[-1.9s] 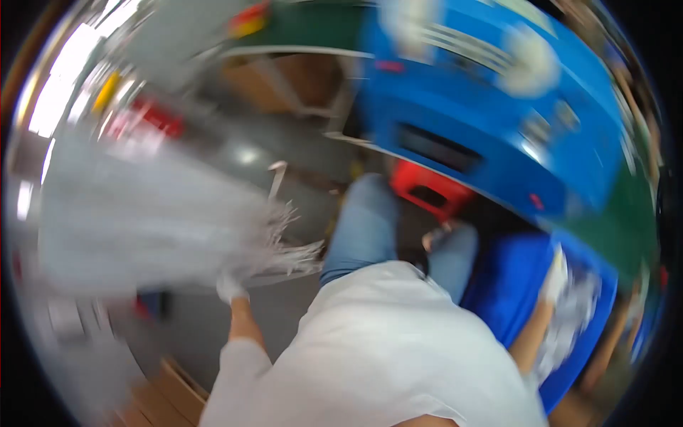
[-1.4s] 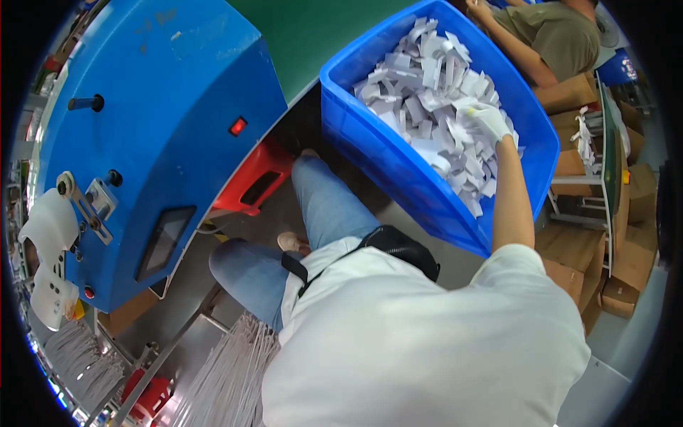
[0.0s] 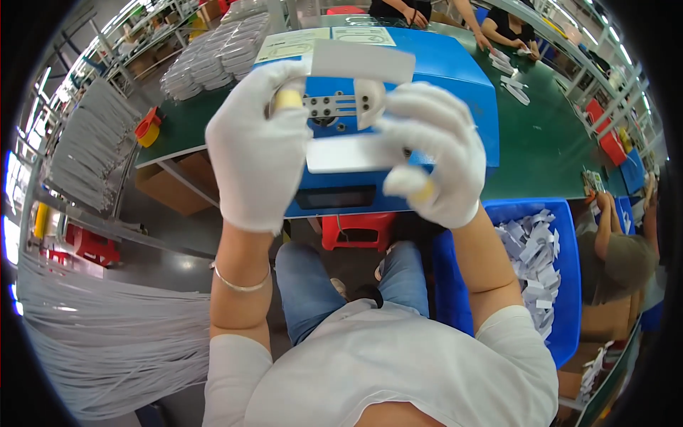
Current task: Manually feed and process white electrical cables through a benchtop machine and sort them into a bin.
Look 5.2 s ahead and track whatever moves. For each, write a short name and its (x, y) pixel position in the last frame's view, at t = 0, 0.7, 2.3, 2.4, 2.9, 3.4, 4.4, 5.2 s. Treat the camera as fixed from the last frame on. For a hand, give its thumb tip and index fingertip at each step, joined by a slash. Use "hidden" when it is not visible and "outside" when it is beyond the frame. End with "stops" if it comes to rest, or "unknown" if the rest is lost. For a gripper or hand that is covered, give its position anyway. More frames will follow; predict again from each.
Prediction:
white cardboard sleeve: (357, 112) (318, 99) stops
white electrical cable: hidden hidden (296, 236) (304, 248) (384, 262) (380, 157) (463, 233) (488, 247)
left hand: (300, 96)/(303, 78) (254, 105)/(260, 104) (321, 243)/(312, 218) (256, 272)/(248, 254) (317, 267)/(327, 264) (240, 136)/(253, 139) (266, 133)/(250, 120) (309, 268)/(319, 254)
right hand: (389, 151)/(391, 121) (385, 79)/(377, 72) (306, 244)/(282, 232) (386, 230)/(358, 223) (456, 213)/(455, 178) (474, 184)/(468, 186) (514, 102)/(509, 104) (520, 130)/(517, 136)

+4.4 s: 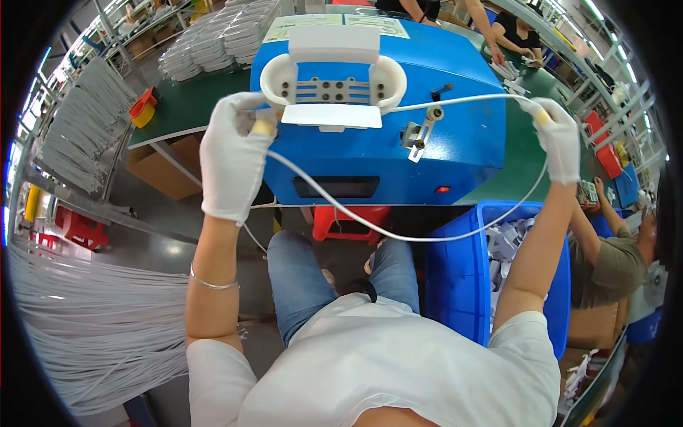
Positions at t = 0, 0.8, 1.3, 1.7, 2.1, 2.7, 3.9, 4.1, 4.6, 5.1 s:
white electrical cable: (470, 230) (494, 243) (483, 206) (478, 138) (448, 110) (404, 60) (346, 67) (330, 73) (321, 76) (319, 81)
left hand: (274, 112)/(256, 98) (309, 258)/(319, 244) (362, 275)/(366, 262) (354, 281)/(361, 272) (388, 276)/(398, 261) (350, 15)/(379, 16) (304, 49)/(316, 26) (309, 59)/(313, 35) (314, 66)/(313, 49) (254, 67)/(264, 52)
right hand: (524, 105)/(518, 107) (528, 133)/(524, 138) (485, 138)/(479, 148) (488, 142)/(483, 151) (478, 135)/(471, 140) (384, 10)/outside (349, 43)/(344, 28) (348, 50)/(335, 37) (352, 51)/(336, 43) (326, 51)/(337, 55)

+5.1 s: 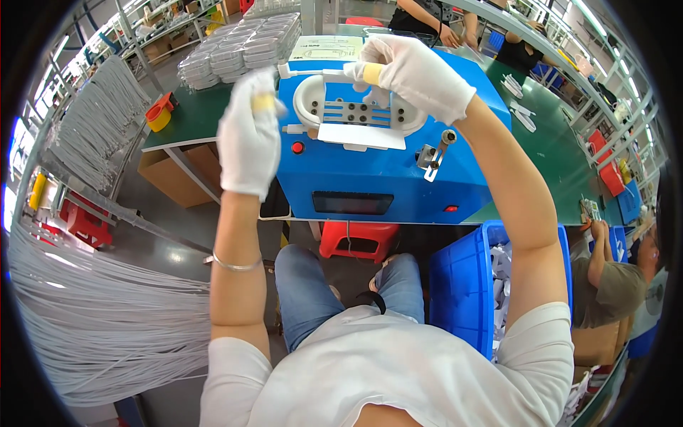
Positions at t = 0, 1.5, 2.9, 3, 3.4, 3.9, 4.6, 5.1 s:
white cardboard sleeve: (359, 109) (549, 187) (549, 187) (549, 187) (549, 187) hidden hidden hidden
white electrical cable: (347, 105) (545, 190) (545, 190) (545, 190) (545, 190) hidden hidden hidden
white cardboard sleeve: hidden hidden (365, 103) (361, 103) (348, 106) (357, 105) stops
white electrical cable: hidden hidden hidden hidden hidden (58, 255) (235, 222) (417, 170)
left hand: (282, 86)/(291, 72) (366, 219)/(345, 179) (301, 78)/(300, 69) (286, 80)/(287, 75) (340, 144)/(349, 148) (65, 236)/(53, 249) (383, 283)/(386, 278) (175, 229)/(180, 217)
right hand: (349, 75)/(357, 79) (490, 248)/(491, 244) (413, 91)/(407, 82) (409, 92)/(404, 84) (378, 68)/(377, 69) (433, 92)/(419, 60) (236, 256)/(211, 212) (506, 218)/(472, 219)

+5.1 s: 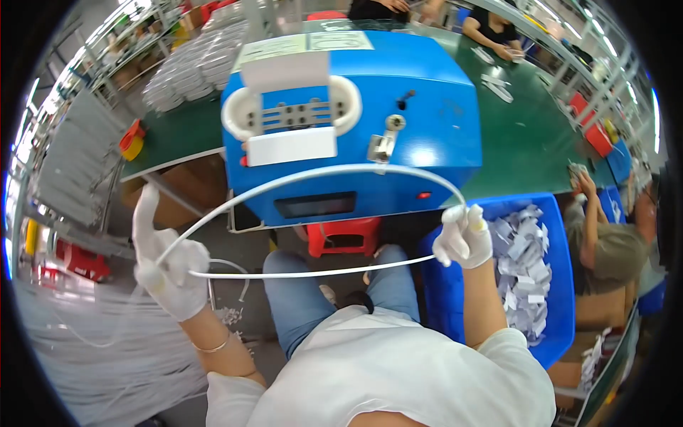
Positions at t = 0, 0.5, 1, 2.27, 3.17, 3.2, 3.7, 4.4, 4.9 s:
white electrical cable: (363, 169) (391, 213) (368, 177) (482, 196) (503, 218) (504, 218) (451, 137) (371, 127) (348, 116)
left hand: (140, 262)/(144, 250) (226, 250)/(242, 268) (230, 151)/(241, 155) (283, 182)/(281, 157) (387, 302)/(394, 288) (391, 304)/(398, 290) (392, 306)/(398, 271) (353, 292)/(369, 264) (239, 92)/(261, 75)
right hand: (482, 201)/(444, 208) (452, 203)/(451, 178) (438, 197)/(433, 200) (488, 99)/(484, 104) (503, 143)/(502, 152) (503, 144)/(502, 153) (464, 147)/(465, 157) (447, 145)/(444, 147) (391, 37)/(391, 32)

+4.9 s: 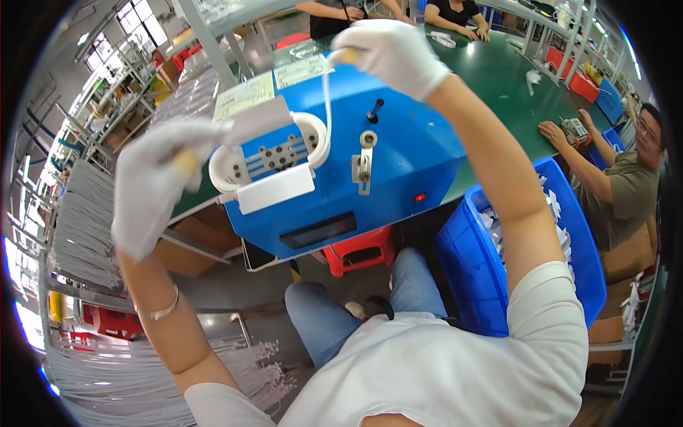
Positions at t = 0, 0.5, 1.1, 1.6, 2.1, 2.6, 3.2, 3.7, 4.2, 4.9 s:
white cardboard sleeve: (267, 156) (260, 162) (265, 168) (272, 159) (275, 157) (277, 157) (279, 155) (276, 187) (500, 121) (500, 121)
white electrical cable: (320, 144) (264, 149) (265, 155) (271, 146) (270, 148) (272, 149) (269, 149) (242, 157) (497, 130) (497, 130)
left hand: (211, 156)/(225, 135) (208, 146)/(217, 134) (237, 149)/(236, 128) (230, 146)/(233, 128) (243, 146)/(238, 113) (240, 144)/(234, 137) (213, 200)/(205, 174) (290, 290)/(232, 172) (241, 294)/(232, 268) (385, 283)/(386, 241)
right hand: (338, 56)/(337, 51) (271, 112)/(263, 104) (282, 129)/(280, 122) (241, 112)/(252, 119) (273, 115)/(257, 122) (264, 127)/(261, 123) (278, 127)/(275, 122) (317, 119)/(291, 100) (521, 189)/(520, 185) (512, 227)/(522, 215)

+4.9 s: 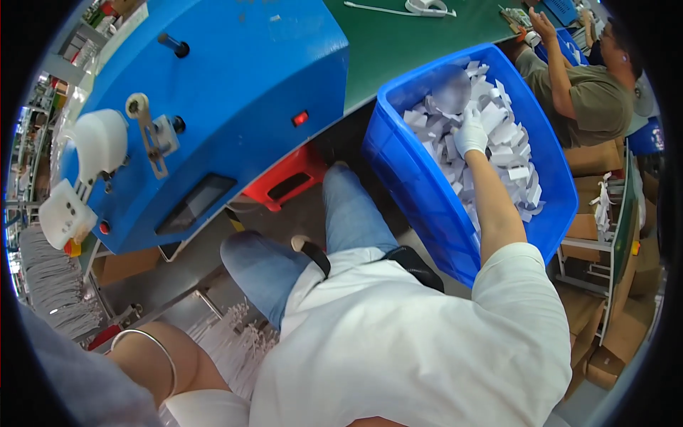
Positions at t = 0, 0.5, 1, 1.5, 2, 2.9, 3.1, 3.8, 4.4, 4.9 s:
white cardboard sleeve: (470, 110) (455, 106) (352, 131) (68, 200) (74, 187) stops
white electrical cable: hidden hidden hidden hidden hidden hidden hidden (130, 287) (195, 285) (148, 200)
left hand: (170, 370)/(151, 302) (164, 286)/(139, 229) (283, 203)/(260, 159) (52, 213)/(39, 193) (51, 211)/(52, 189) (113, 299)/(107, 295) (100, 409)/(107, 425) (320, 252)/(318, 239) (125, 398)/(139, 395) (79, 268)/(95, 258)
right hand: (455, 125)/(466, 111) (472, 117)/(469, 116) (338, 164)/(326, 125) (118, 95)/(115, 74) (87, 113)/(94, 102) (86, 98)/(80, 101) (82, 96)/(60, 87) (115, 400)/(106, 338) (438, 59)/(405, 64) (267, 133)/(278, 141)

